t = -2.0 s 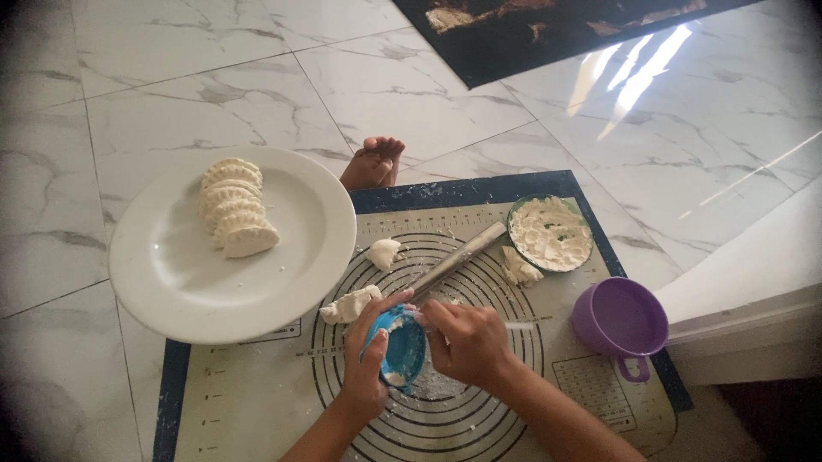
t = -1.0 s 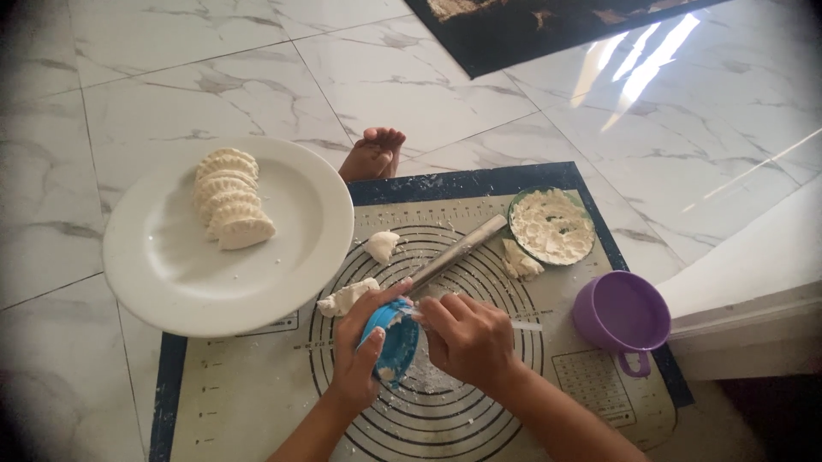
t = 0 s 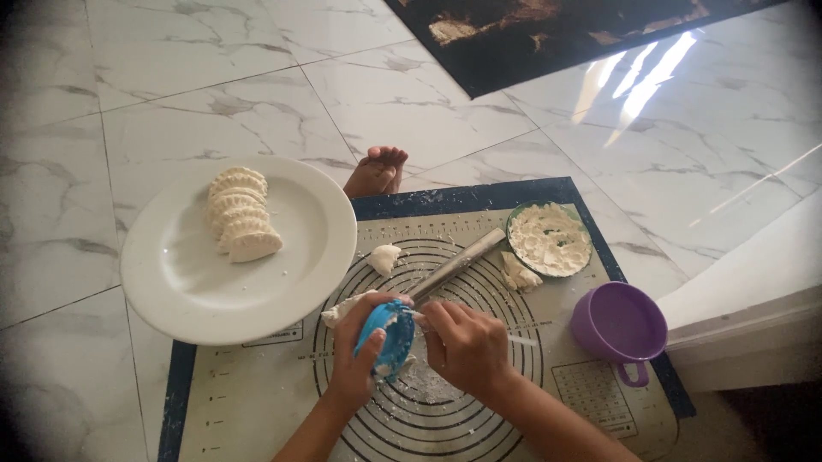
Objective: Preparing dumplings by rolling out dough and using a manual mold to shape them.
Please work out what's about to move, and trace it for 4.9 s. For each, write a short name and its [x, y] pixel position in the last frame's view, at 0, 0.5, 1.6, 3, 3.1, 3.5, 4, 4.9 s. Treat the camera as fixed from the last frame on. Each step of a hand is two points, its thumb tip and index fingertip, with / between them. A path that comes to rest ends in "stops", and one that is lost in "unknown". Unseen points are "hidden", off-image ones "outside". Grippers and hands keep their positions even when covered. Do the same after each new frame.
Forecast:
blue dumpling mold: [389, 338] [387, 336] [403, 355] [403, 344] [403, 345] [400, 347] [395, 340] [387, 334]
left hand: [384, 335]/[400, 302] [366, 328]/[393, 301] [392, 325]/[418, 320] [382, 315]/[414, 305] [383, 317]/[413, 307] [394, 325]/[412, 315] [385, 318]/[407, 302] [382, 323]/[406, 300]
right hand: [424, 309]/[430, 318] [431, 312]/[429, 319] [408, 326]/[428, 329] [415, 313]/[430, 310] [413, 314]/[428, 310] [414, 316]/[428, 321] [418, 312]/[434, 322] [418, 319]/[427, 322]

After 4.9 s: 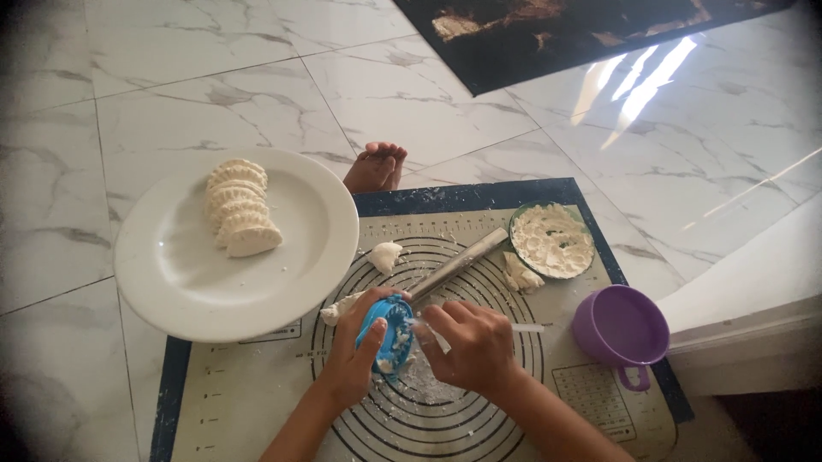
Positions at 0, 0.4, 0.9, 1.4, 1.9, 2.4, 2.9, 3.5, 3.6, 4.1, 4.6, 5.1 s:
blue dumpling mold: [389, 334] [387, 333] [386, 320] [381, 319] [375, 317] [378, 321] [376, 322] [375, 316] [373, 315] [381, 318] [383, 325] [366, 322]
clear plastic knife: [477, 326] [462, 328] [449, 341] [446, 344] [449, 344] [447, 342] [441, 350] [439, 353] [438, 351] [444, 342] [446, 338] [457, 335]
left hand: [385, 322]/[408, 299] [405, 345]/[415, 285] [371, 319]/[406, 291] [366, 321]/[397, 291] [356, 315]/[392, 287] [362, 319]/[392, 293] [355, 319]/[386, 295] [352, 314]/[381, 284] [349, 315]/[379, 282] [361, 317]/[387, 286] [386, 329]/[401, 297] [363, 331]/[377, 288]
right hand: [420, 319]/[429, 322] [408, 331]/[412, 331] [406, 335]/[406, 340] [406, 344]/[399, 345] [402, 338]/[399, 343] [405, 343]/[396, 350] [399, 355]/[398, 359] [399, 360]/[398, 368] [399, 350]/[394, 358] [399, 346]/[403, 358] [402, 346]/[401, 359] [397, 332]/[405, 341]

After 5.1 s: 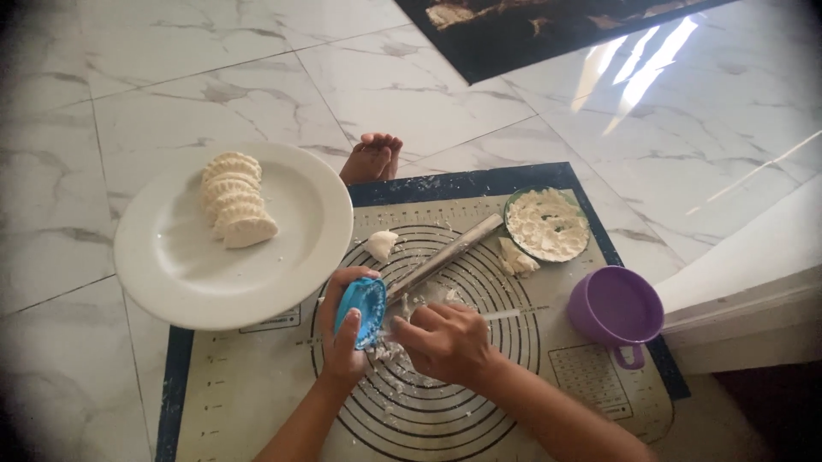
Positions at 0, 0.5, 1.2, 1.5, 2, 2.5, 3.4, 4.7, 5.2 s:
blue dumpling mold: [362, 311] [366, 313] [371, 311] [360, 311] [344, 311] [355, 317] [322, 323] [311, 335] [304, 336]
clear plastic knife: [455, 322] [450, 329] [450, 325] [457, 317] [468, 299] [479, 289] [506, 281] hidden [501, 310]
small rounded dough lump: [381, 244] [381, 244] [381, 244] [381, 244] [381, 244] [381, 244] [381, 244] [398, 245] [397, 248]
left hand: [359, 319]/[373, 277] [364, 318]/[377, 279] [366, 317]/[380, 276] [350, 313]/[364, 278] [329, 307]/[342, 279] [342, 320]/[353, 286] [347, 334]/[304, 296] [333, 356]/[294, 318] [324, 355]/[284, 319]
right hand: [395, 320]/[403, 329] [385, 331]/[395, 329] [388, 323]/[395, 329] [391, 315]/[377, 310] [386, 290]/[366, 291] [413, 278]/[406, 258] [444, 250]/[448, 233] [405, 250]/[394, 241] [359, 308]/[354, 291]

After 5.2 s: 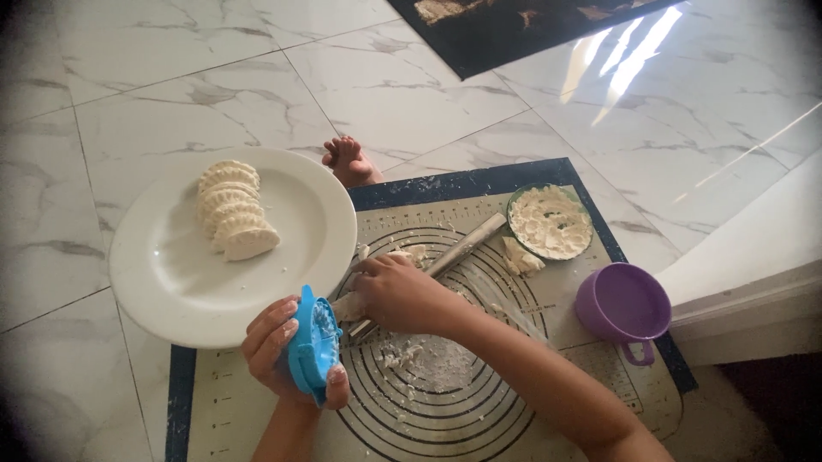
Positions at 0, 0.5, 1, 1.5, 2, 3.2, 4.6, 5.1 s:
blue dumpling mold: [315, 344] [342, 338] [380, 279] [366, 268] [365, 267] [351, 265] stops
elongated dough piece: [349, 305] [372, 264] [423, 201] [417, 204] [403, 274] [385, 299] [392, 318] [423, 349]
left hand: [335, 362]/[293, 327] [372, 351]/[337, 315] [413, 293]/[365, 243] [392, 289]/[348, 245] [376, 288]/[367, 250] [365, 292]/[383, 259] [357, 301]/[390, 268] [401, 346]/[404, 292]
right hand: [365, 312]/[358, 294] [382, 272]/[354, 266] [434, 218]/[419, 196] [430, 210]/[415, 200] [437, 274]/[415, 271] [406, 302]/[405, 304] [401, 299]/[394, 295] [415, 353]/[406, 295]

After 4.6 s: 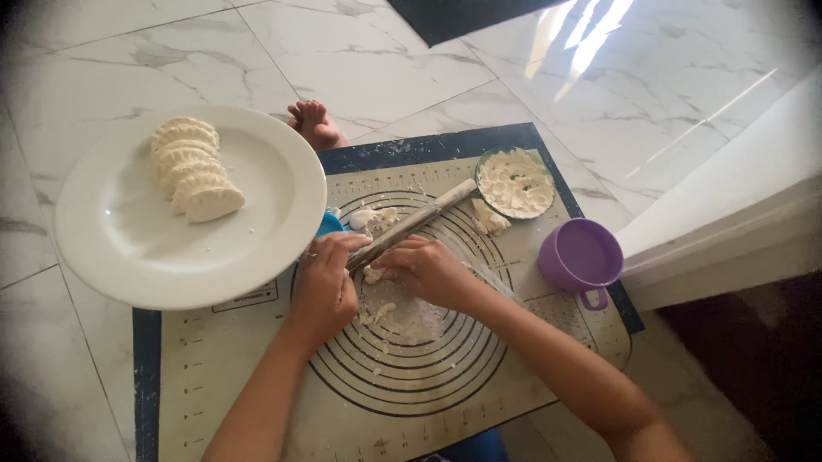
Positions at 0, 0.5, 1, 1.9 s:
elongated dough piece: [376, 273] [381, 294] [405, 310] [396, 305]
left hand: [338, 274]/[372, 240] [383, 316]/[385, 263] [373, 367]/[391, 289] [368, 317]/[379, 269]
right hand: [382, 270]/[375, 266] [397, 322]/[387, 267] [423, 323]/[408, 299] [427, 329]/[399, 286]

